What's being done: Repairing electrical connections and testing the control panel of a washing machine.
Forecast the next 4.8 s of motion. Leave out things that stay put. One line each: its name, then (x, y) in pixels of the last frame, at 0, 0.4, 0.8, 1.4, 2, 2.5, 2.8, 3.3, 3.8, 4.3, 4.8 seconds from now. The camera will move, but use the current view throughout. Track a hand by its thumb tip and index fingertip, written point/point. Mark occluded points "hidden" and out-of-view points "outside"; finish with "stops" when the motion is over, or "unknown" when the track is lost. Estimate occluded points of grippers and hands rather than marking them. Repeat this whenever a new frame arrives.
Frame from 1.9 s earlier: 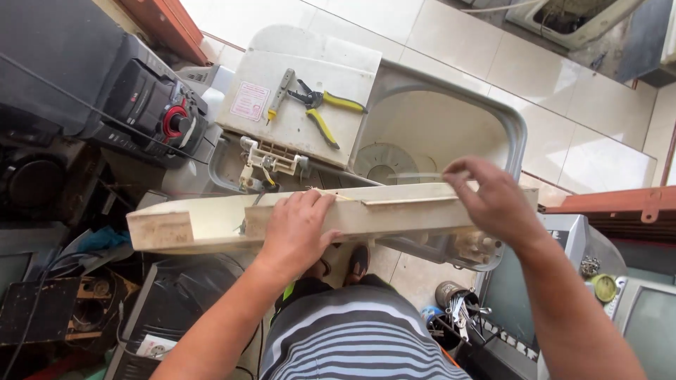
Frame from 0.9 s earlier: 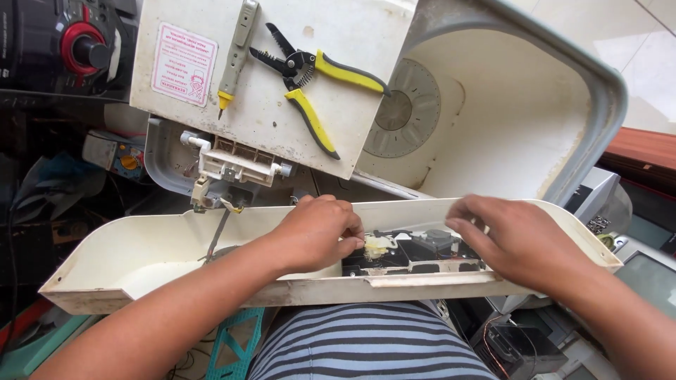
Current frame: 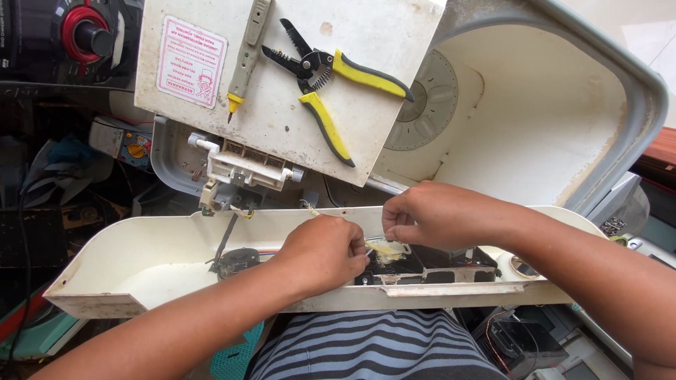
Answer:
thin white zip tie: (375, 242) (374, 247) (371, 240) (373, 238) (380, 235) (376, 227) (368, 256) (368, 254) (372, 244) (369, 234) (367, 233)
yellowish drain selector strap: (315, 213) (379, 255) (381, 255) (382, 253) (382, 253) (382, 252) (382, 252) (351, 236) (349, 236) hidden hidden
left hand: (359, 258)/(357, 258) (365, 250)/(371, 244) (371, 253)/(365, 242) (370, 252)/(367, 244) (389, 254)/(368, 234) (372, 245)/(374, 235) (369, 256)/(365, 233) (365, 254)/(369, 236) (364, 254)/(370, 241) (374, 250)/(361, 235) (374, 243)/(362, 230)
right hand: (393, 235)/(395, 239) (384, 251)/(382, 245) (379, 240)/(371, 229) (379, 244)/(372, 228) (385, 239)/(381, 224) (388, 225)/(375, 216) (388, 225)/(373, 217) (385, 240)/(370, 238) (383, 233)/(386, 234) (377, 234)/(370, 218) (376, 240)/(370, 223)

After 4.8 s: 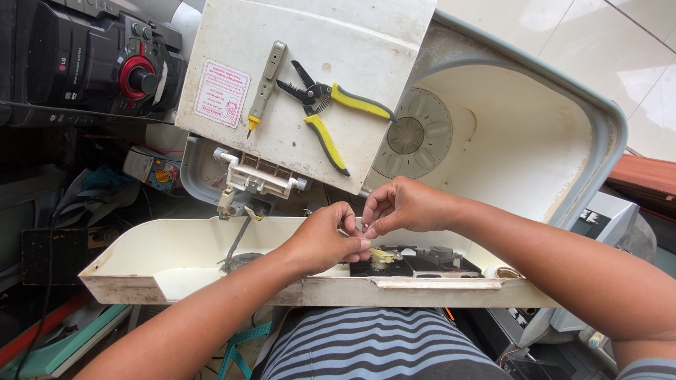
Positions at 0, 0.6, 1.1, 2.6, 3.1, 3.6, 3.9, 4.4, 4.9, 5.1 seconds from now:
thin white zip tie: (361, 234) (363, 236) (364, 239) (371, 232) (371, 226) (372, 227) (373, 228) (371, 231) (374, 226) (376, 219)
yellowish drain selector strap: hidden hidden hidden hidden hidden (372, 250) (375, 250) (374, 249) (348, 234) (350, 238)
left hand: (367, 243)/(357, 232) (367, 246)/(355, 233) (372, 249)/(358, 235) (371, 243)/(371, 239) (371, 236)/(368, 233) (367, 249)/(368, 247) (369, 245)/(370, 242) (367, 242)/(368, 244) (365, 244)/(366, 239) (343, 232)/(347, 230)
right hand: (368, 240)/(364, 226) (371, 243)/(364, 233) (371, 238)/(365, 237) (373, 229)/(381, 210) (374, 226)/(394, 202) (380, 207)/(394, 185) (377, 208)/(383, 200) (375, 217)/(380, 222) (378, 207)/(380, 216) (388, 214)/(387, 195)

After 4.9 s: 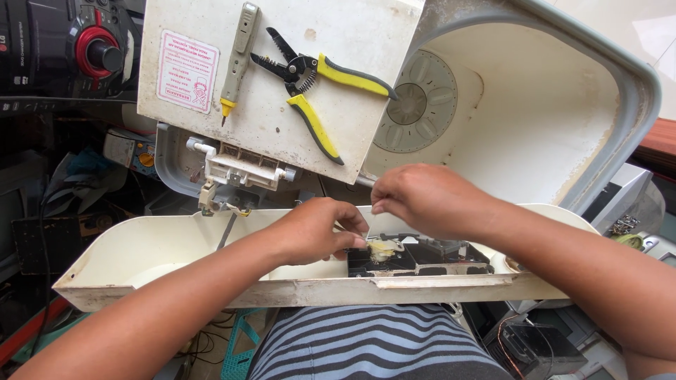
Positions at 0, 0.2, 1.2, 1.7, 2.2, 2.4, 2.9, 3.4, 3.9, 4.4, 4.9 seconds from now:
cream washing machine control panel: (333, 266) (333, 266) (359, 194) (394, 219) (432, 245) (386, 259) (334, 264) stops
thin white zip tie: (371, 223) (373, 214) hidden hidden hidden hidden (378, 226) (386, 225) (386, 225) (375, 220) (374, 222)
yellow-handled wire stripper: (309, 81) (309, 81) (309, 81) (309, 81) (309, 81) (309, 81) (323, 90) (349, 87) (432, 153) (416, 241) (399, 241)
yellowish drain selector strap: (343, 228) (345, 232) hidden hidden hidden hidden (361, 233) stops
left hand: (362, 242)/(363, 233) (337, 228)/(341, 225) (330, 187)/(327, 183) unknown
right hand: (375, 200)/(377, 209) (387, 209)/(385, 185) (589, 362)/(607, 361) outside outside outside (339, 153)/(366, 113) (359, 138)/(373, 105) (460, 195)/(443, 162) (444, 268)/(443, 239) (413, 257)/(404, 226)

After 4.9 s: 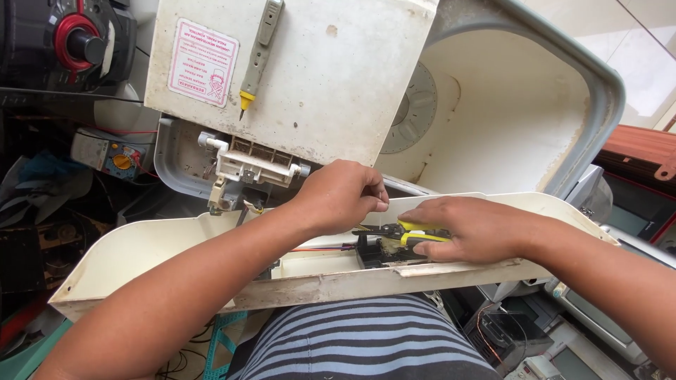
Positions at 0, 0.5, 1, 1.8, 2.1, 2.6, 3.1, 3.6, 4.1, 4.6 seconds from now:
cream washing machine control panel: (333, 262) (333, 262) (333, 262) (333, 262) (333, 262) (355, 255) (348, 263) (348, 263) (355, 255) (365, 261)
thin white zip tie: (378, 216) (383, 215) (390, 214) (388, 207) hidden hidden hidden hidden hidden hidden
yellow-handled wire stripper: (404, 233) (407, 231) (411, 236) (411, 239) (477, 197) (593, 273) (346, 216) hidden hidden hidden
grey voltage tester pen with yellow tip: (260, 55) (260, 55) (260, 55) (260, 55) (260, 55) (258, 41) (332, 338) hidden hidden hidden
left hand: (381, 205)/(380, 206) (387, 201)/(384, 202) (392, 197)/(388, 198) (394, 184)/(391, 182) outside (262, 65)/(246, 55) (344, 282)/(366, 245) unknown
right hand: (417, 248)/(403, 220) (417, 243)/(403, 220) (412, 250)/(414, 229) (417, 255)/(420, 231) (485, 232)/(488, 184) (576, 322)/(603, 274) (307, 301)/(383, 203) (328, 319)/(332, 252) (430, 309)/(444, 266) (649, 270)/(631, 244)

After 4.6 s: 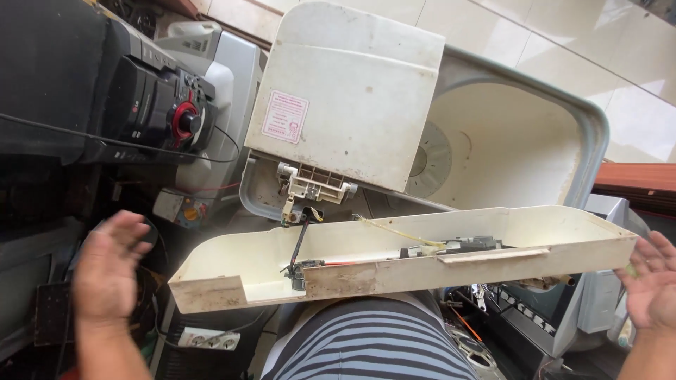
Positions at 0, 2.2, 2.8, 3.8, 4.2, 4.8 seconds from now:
cream washing machine control panel: (401, 259) (373, 292) (395, 264) (400, 221) (391, 214) (402, 228)
left hand: (99, 236)/(122, 215) (178, 207)/(216, 204) (211, 183)/(232, 181) (240, 157)/(257, 161) (243, 144)/(243, 158) (270, 165)/(247, 135)
right hand: (672, 252)/(650, 234) (624, 339)/(600, 317) (610, 299)/(586, 286) (590, 249)/(569, 253) (586, 245)/(560, 261) (606, 279)/(588, 255)

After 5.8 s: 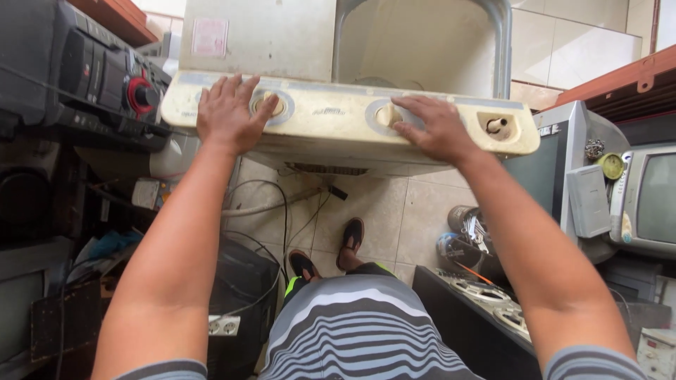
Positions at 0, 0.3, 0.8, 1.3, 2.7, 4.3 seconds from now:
left hand: (275, 97)/(257, 76) (275, 100)/(259, 84) (277, 100)/(258, 82) (277, 101)/(258, 83) (276, 102)/(257, 85) (163, 329)/(167, 331)
right hand: (399, 124)/(397, 102) (392, 126)/(384, 110) (387, 128)/(385, 111) (386, 128)/(385, 112) (377, 111)/(405, 119) (313, 140)/(335, 160)

